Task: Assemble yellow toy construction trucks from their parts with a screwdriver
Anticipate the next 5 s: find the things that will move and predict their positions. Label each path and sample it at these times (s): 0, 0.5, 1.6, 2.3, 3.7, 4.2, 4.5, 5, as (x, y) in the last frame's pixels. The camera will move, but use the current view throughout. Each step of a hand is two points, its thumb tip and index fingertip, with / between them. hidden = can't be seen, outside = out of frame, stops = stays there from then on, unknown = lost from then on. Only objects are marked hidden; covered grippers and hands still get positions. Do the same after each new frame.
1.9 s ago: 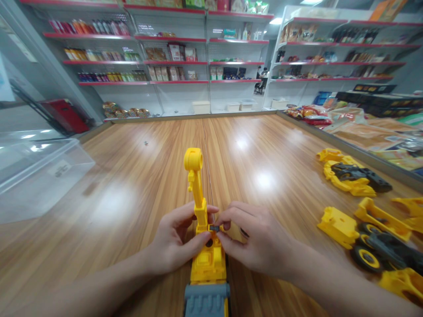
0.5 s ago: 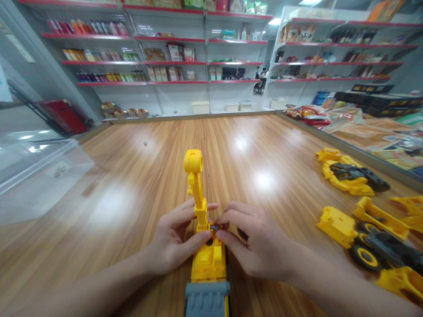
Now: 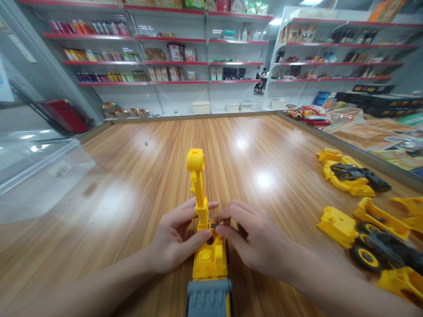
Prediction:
black screwdriver: (241, 231) (241, 231) (242, 225) (247, 206) (242, 218) (235, 222) stops
small gray screw: (214, 226) (214, 228) (217, 235) (214, 220) (216, 225) (215, 220) stops
left hand: (207, 233)/(214, 209) (208, 235)/(216, 210) (211, 241)/(221, 212) (209, 227)/(214, 203) (213, 231)/(216, 211) (213, 226)/(215, 205) (213, 226)/(216, 204) (205, 228)/(213, 215)
right hand: (223, 229)/(221, 230) (221, 229)/(221, 233) (222, 225)/(226, 227) (238, 204)/(237, 197) (227, 220)/(238, 223) (225, 225)/(223, 224) (225, 223)/(222, 224) (224, 227)/(221, 227)

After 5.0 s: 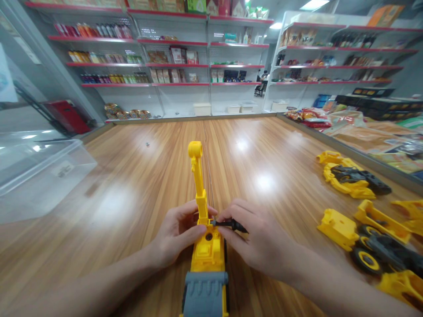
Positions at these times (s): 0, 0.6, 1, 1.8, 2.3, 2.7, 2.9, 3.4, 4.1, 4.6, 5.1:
yellow toy crane truck: (208, 254) (209, 253) (210, 253) (216, 248) (212, 249) (213, 245) (213, 244) (216, 241) (211, 249) stops
black screwdriver: (233, 225) (234, 223) (235, 224) (241, 222) (239, 223) (241, 221) (242, 218) (237, 217) (241, 225) stops
small gray screw: (214, 223) (214, 222) (216, 222) (219, 218) (220, 220) (221, 219) (221, 220) (220, 214) (221, 223) stops
left hand: (206, 229)/(214, 216) (205, 225)/(211, 219) (204, 224)/(207, 218) (208, 223)/(206, 223) (209, 218)/(206, 223) (211, 218)/(207, 223) (211, 218)/(207, 224) (211, 214)/(213, 215) (216, 223)/(212, 238) stops
right hand: (225, 229)/(222, 228) (224, 227)/(221, 226) (227, 224)/(224, 228) (226, 221)/(226, 225) (230, 226)/(230, 232) (227, 221)/(226, 230) (226, 222)/(228, 231) (228, 217)/(227, 223) (225, 223)/(228, 231) stops

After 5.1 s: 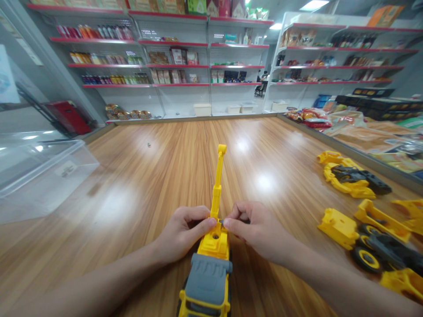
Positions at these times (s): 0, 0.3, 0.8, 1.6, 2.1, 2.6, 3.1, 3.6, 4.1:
yellow toy crane truck: (213, 247) (214, 247) (212, 247) (211, 246) (211, 253) (210, 248) (213, 244) (213, 244) (217, 239)
black screwdriver: (243, 221) (243, 221) (243, 220) (244, 221) (242, 224) (242, 221) (245, 214) (245, 214) (248, 209)
small gray screw: (222, 222) (222, 222) (220, 218) (221, 218) (218, 223) (221, 219) (224, 213) (225, 212) (228, 204)
left hand: (217, 222)/(216, 236) (216, 222)/(215, 236) (213, 221)/(218, 227) (204, 227)/(213, 197) (209, 223)/(214, 204) (203, 229)/(212, 212) outside/(221, 216) outside/(226, 228) outside/(231, 215)
right hand: (226, 222)/(231, 229) (227, 223)/(231, 230) (226, 218)/(229, 227) (226, 218)/(230, 227) (225, 223)/(229, 232) (226, 219)/(228, 229) (228, 213)/(232, 222) (229, 212)/(233, 220) (232, 204)/(233, 211)

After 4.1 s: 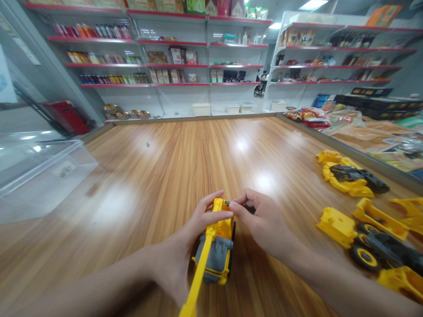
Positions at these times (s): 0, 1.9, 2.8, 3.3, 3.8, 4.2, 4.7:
yellow toy crane truck: (215, 239) (217, 227) (218, 227) (219, 228) (225, 229) (224, 209) (221, 212)
black screwdriver: (247, 209) hidden hidden hidden (303, 274) (247, 219) (248, 207)
small gray screw: (227, 203) (220, 194) (220, 194) (221, 194) (229, 195) (228, 181) (236, 185)
small gray screw: hidden (245, 210) (245, 210) (245, 210) (245, 210) (242, 206) (239, 203)
left hand: outside/(230, 215) (203, 238)/(217, 213) (208, 242)/(224, 214) outside/(224, 224) outside/(233, 245) (217, 272)/(231, 228) (208, 225)/(210, 204)

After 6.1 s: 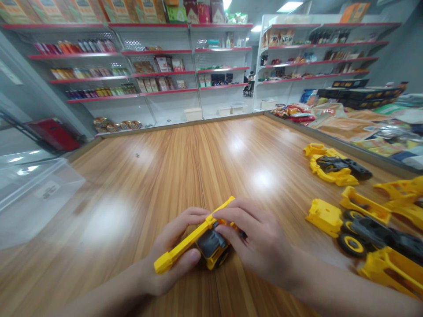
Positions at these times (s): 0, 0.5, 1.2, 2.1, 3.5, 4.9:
yellow toy crane truck: (213, 237) (209, 217) (216, 225) (218, 225) stops
black screwdriver: (242, 234) (238, 211) (240, 216) (242, 219) (243, 222) (244, 222)
small gray screw: hidden (215, 186) (220, 191) stops
small gray screw: (215, 225) (210, 208) (219, 216) (221, 217) (223, 218) (223, 220)
left hand: (197, 254)/(210, 223) (200, 231)/(199, 212) (201, 242)/(206, 220) (205, 245)/(211, 221) (207, 251)/(214, 225) (207, 252)/(215, 224)
right hand: (225, 226)/(214, 219) (236, 211)/(224, 214) (229, 216)/(224, 217) (232, 220)/(226, 221) (229, 222)/(226, 226) (232, 224)/(225, 224)

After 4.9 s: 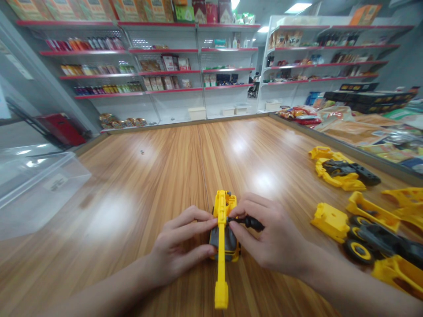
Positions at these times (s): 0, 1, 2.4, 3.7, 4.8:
yellow toy crane truck: (225, 228) (224, 228) (221, 232) (215, 244) (214, 211)
black screwdriver: (250, 223) (251, 222) (246, 226) (240, 235) (245, 217)
small gray screw: (229, 193) (229, 193) (224, 196) (221, 204) (213, 182)
small gray screw: (229, 220) (228, 219) (223, 223) (218, 233) hidden
left hand: (212, 251)/(220, 224) (212, 250)/(220, 224) outside/(220, 219) (211, 293)/(218, 231) (208, 236)/(207, 200)
right hand: (237, 224)/(231, 223) (234, 221)/(231, 228) (231, 225)/(227, 230) (226, 239)/(221, 238) (233, 217)/(227, 216)

